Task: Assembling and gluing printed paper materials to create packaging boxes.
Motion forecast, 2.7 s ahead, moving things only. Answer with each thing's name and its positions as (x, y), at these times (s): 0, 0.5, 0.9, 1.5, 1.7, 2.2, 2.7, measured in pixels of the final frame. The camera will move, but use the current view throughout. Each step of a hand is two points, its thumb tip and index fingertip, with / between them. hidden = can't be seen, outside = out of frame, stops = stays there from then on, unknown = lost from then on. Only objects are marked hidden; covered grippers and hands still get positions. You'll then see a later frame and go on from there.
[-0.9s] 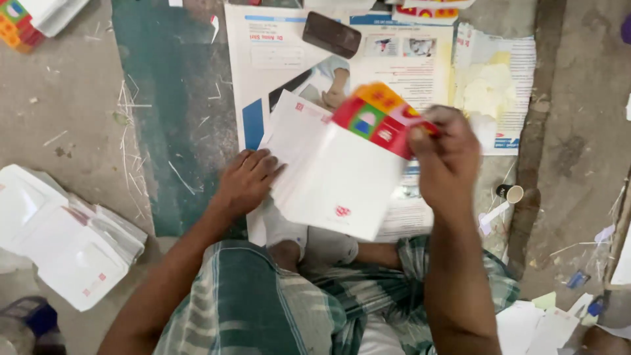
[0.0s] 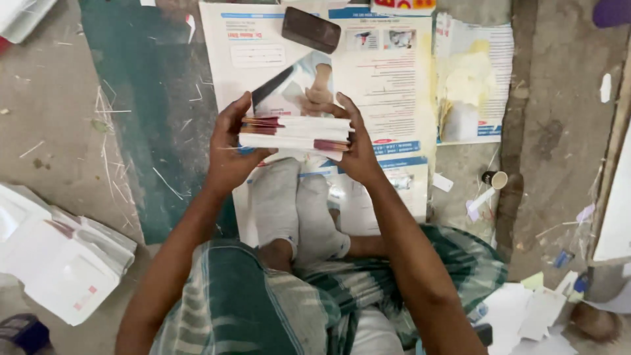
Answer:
stack of white printed box blanks with colourful flaps: (295, 134) (297, 139) (294, 151) (298, 118) (298, 133) (293, 109) outside
left hand: (278, 152)/(254, 109) (295, 171)/(263, 111) (286, 160)/(263, 117) (284, 132)/(273, 95) (290, 145)/(266, 100) (276, 120)/(275, 71) (262, 118)/(234, 90)
right hand: (313, 152)/(335, 102) (320, 157)/(334, 113) (310, 177)/(347, 107) (316, 135)/(323, 106) (312, 147)/(324, 113) (318, 132)/(315, 117) outside

